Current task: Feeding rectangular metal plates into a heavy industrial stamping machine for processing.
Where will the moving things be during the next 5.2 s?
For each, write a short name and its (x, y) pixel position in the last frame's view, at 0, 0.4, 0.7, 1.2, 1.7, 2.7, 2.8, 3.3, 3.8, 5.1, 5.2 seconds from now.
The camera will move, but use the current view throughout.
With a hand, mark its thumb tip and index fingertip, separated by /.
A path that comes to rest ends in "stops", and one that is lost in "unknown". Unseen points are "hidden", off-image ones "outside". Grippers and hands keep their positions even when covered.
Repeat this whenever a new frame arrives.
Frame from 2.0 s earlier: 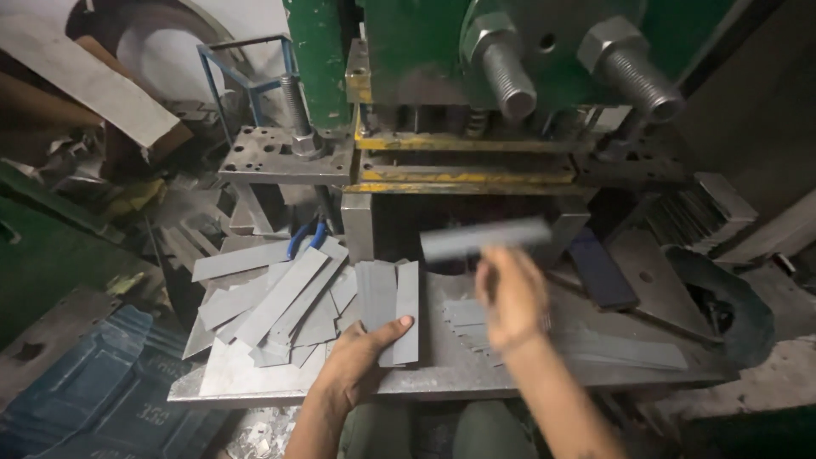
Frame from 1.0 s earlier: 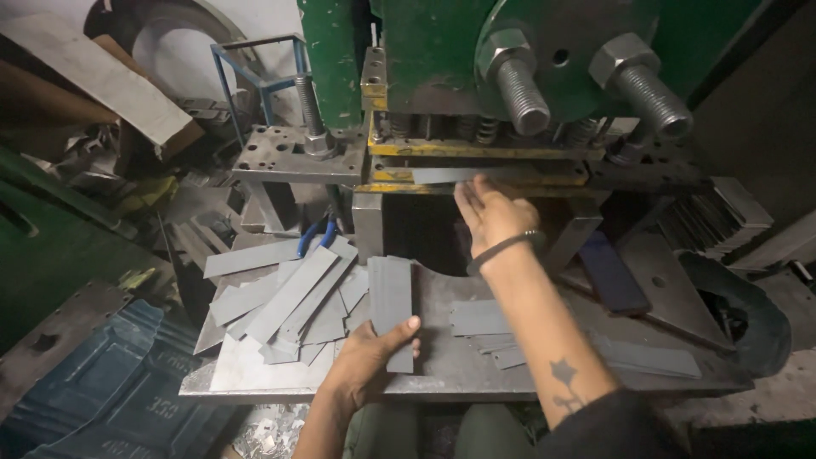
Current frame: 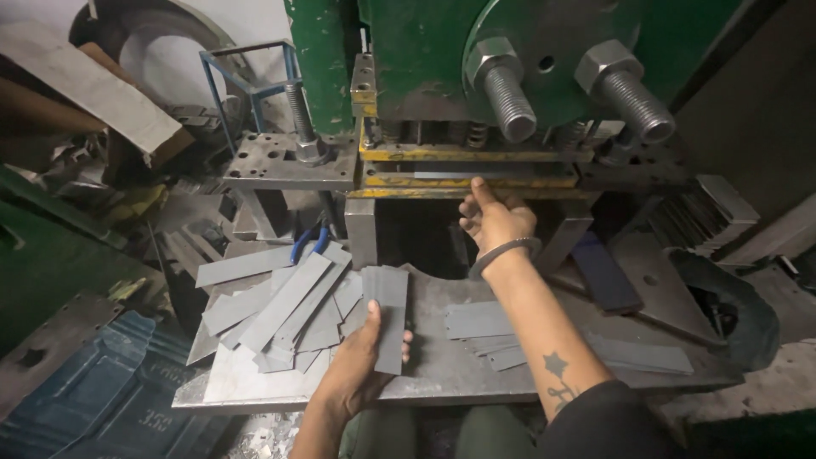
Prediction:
gray metal plate: (473, 175) (472, 177) (471, 180) (498, 317) (498, 317) (498, 317) (498, 317) (498, 317) hidden hidden hidden
gray metal plate: hidden hidden hidden (421, 332) (474, 214) (469, 174) (469, 174) (487, 233) (506, 295) (496, 319) (496, 319)
gray metal plate: hidden hidden hidden hidden hidden hidden hidden hidden (406, 317) (468, 174) (468, 174)
left hand: (373, 301)/(403, 323) (371, 306)/(397, 314) (392, 331)/(404, 331) (410, 344)/(398, 331) (404, 334)/(403, 330) (409, 329)/(406, 342) (402, 324)/(409, 335) (385, 321)/(396, 327) (403, 336)/(395, 320) (394, 327)/(397, 323) (393, 327)/(397, 324)
right hand: (480, 179)/(484, 188) (479, 182)/(483, 188) (486, 190)/(483, 184) (490, 327)/(489, 331) (495, 219)/(500, 219) (485, 179)/(486, 187) (483, 178)/(486, 187) (484, 183)/(487, 184) (514, 304)/(514, 299) (479, 184)/(481, 184) (482, 182)/(484, 184)

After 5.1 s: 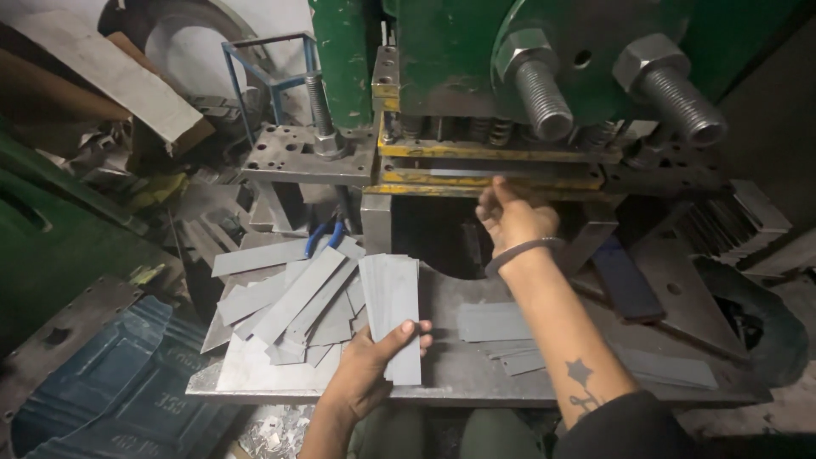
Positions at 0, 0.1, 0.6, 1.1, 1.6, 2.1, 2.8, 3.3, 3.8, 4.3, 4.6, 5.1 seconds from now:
gray metal plate: (488, 172) (488, 172) (488, 172) (505, 242) (522, 312) (518, 316) (513, 323) (513, 323) (513, 323) (513, 323) hidden hidden
gray metal plate: hidden hidden hidden hidden (419, 323) (460, 283) (487, 174) (490, 174) (502, 224) (516, 279) (515, 322) (515, 322)
gray metal plate: hidden hidden hidden hidden hidden hidden hidden hidden hidden hidden (431, 325) (504, 201)
left hand: (409, 326)/(412, 321) (408, 325)/(412, 322) (375, 304)/(407, 316) (400, 328)/(409, 326) (408, 332)/(397, 320) (414, 331)/(413, 328) (412, 330)/(413, 326) (393, 314)/(411, 324) (405, 327)/(410, 319) (398, 335)/(403, 324) (417, 342)/(401, 322) (415, 338)/(407, 320)
right hand: (500, 182)/(502, 182) (503, 181)/(505, 183) (501, 182)/(502, 184) (505, 185)/(507, 182) (533, 321)/(529, 319) (473, 288)/(473, 281) (497, 185)/(499, 186) (501, 185)/(502, 184) (500, 185)/(504, 188) (526, 289)/(526, 287) (498, 327)/(495, 332) (506, 214)/(508, 216)

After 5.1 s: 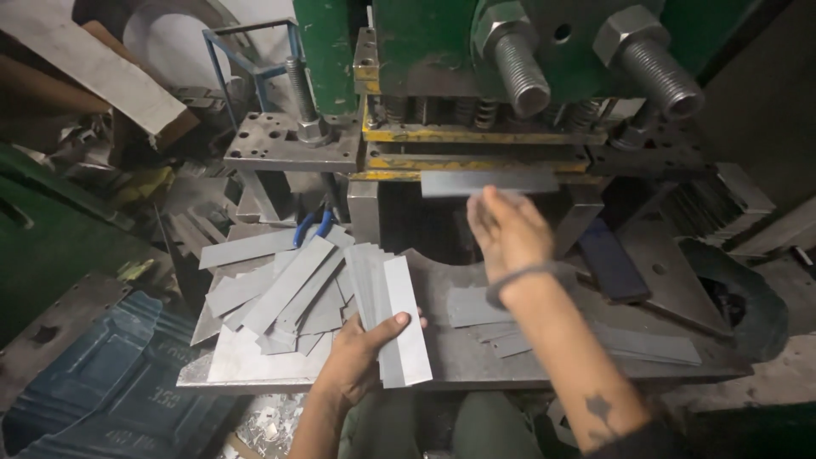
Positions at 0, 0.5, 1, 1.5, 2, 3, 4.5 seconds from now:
gray metal plate: (490, 182) (473, 157) (474, 156) (485, 192) (496, 232) (503, 306) (503, 306)
gray metal plate: (408, 319) (408, 321) (407, 319) (406, 318) (405, 317) (470, 161) hidden
left hand: (403, 322)/(395, 305) (403, 323)/(394, 306) (402, 322)/(397, 306) (402, 321)/(390, 306) (402, 319)/(388, 306) (389, 304)/(398, 307) (376, 307)/(395, 307)
right hand: (492, 196)/(493, 198) (477, 160)/(478, 168) (483, 161)/(484, 170) (481, 160)/(484, 169) (504, 243)/(502, 241) (483, 175)/(485, 178) (487, 165)/(488, 162)

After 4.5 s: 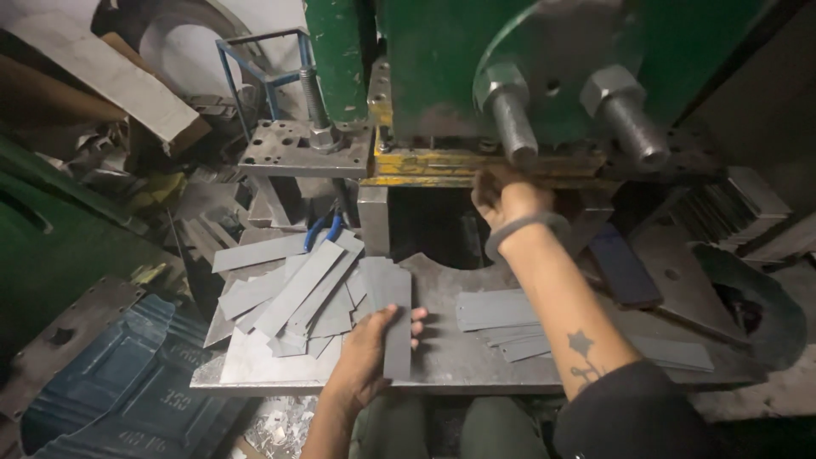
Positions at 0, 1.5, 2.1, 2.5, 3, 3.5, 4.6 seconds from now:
gray metal plate: hidden (460, 252) (479, 162) (486, 160) (490, 170) (494, 180) (513, 304)
gray metal plate: hidden hidden hidden hidden hidden (420, 309) (488, 162)
left hand: (389, 306)/(407, 308) (397, 305)/(398, 305) (399, 307)/(401, 307) (381, 294)/(403, 305) (395, 317)/(394, 313) (411, 320)/(406, 301) (398, 299)/(408, 300)
right hand: (499, 168)/(500, 165) (471, 257)/(474, 251) (485, 168)/(488, 171) (494, 165)/(496, 170) (493, 166)/(496, 168) (505, 196)/(501, 188) (494, 176)/(494, 181)

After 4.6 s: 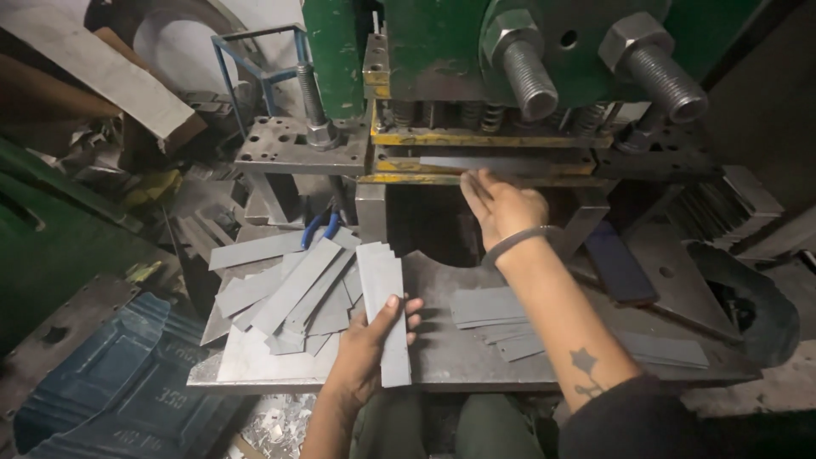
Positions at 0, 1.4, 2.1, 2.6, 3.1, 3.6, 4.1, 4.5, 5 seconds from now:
gray metal plate: (483, 163) hidden (513, 299) stops
gray metal plate: hidden hidden (409, 318) (412, 320) (493, 227) (475, 159) (481, 159) (481, 159) (488, 169)
left hand: (393, 300)/(403, 301) (371, 290)/(407, 305) (402, 319)/(399, 302) (415, 324)/(400, 312) (400, 312)/(390, 306) (403, 316)/(396, 306) (403, 317)/(395, 312) stops
right hand: (489, 177)/(490, 182) (493, 168)/(493, 169) (513, 312)/(510, 315) (425, 322)/(425, 320) (498, 240)/(504, 240) (487, 171)/(489, 170) (496, 165)/(500, 171) (495, 166)/(497, 172) (506, 181)/(504, 181)

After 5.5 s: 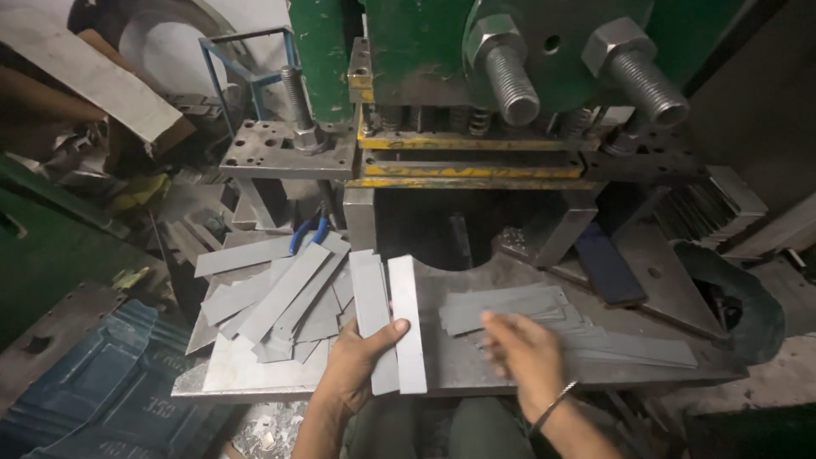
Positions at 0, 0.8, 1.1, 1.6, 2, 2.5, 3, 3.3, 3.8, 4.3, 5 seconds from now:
stack of gray metal plates: (374, 319) (372, 319) (371, 322) (370, 321) (371, 321) (386, 316) (391, 325) (379, 326) (377, 323) (381, 324) (388, 324)
gray metal plate: (407, 324) (464, 165) (472, 164) (472, 164) (485, 202) (502, 256) (499, 308) stops
gray metal plate: hidden hidden hidden hidden hidden hidden (422, 328) (484, 196) (465, 164) (472, 164) (472, 164)
left hand: (403, 329)/(392, 314) (375, 303)/(393, 306) (376, 304)/(393, 308) (351, 295)/(396, 302) (350, 297)/(393, 296) (381, 314)/(392, 306) (407, 331)/(397, 323) (386, 312)/(390, 309) (384, 313)/(390, 311) (380, 318)/(388, 316) (388, 331)/(387, 308)
right hand: (483, 323)/(484, 325) (465, 175)/(465, 179) (474, 170)/(477, 176) (478, 170)/(480, 179) (478, 171)/(481, 176) (492, 275)/(492, 275) (437, 328)/(434, 327) (485, 212)/(489, 211) (467, 174)/(469, 173) (479, 171)/(480, 173) (481, 168)/(478, 167)

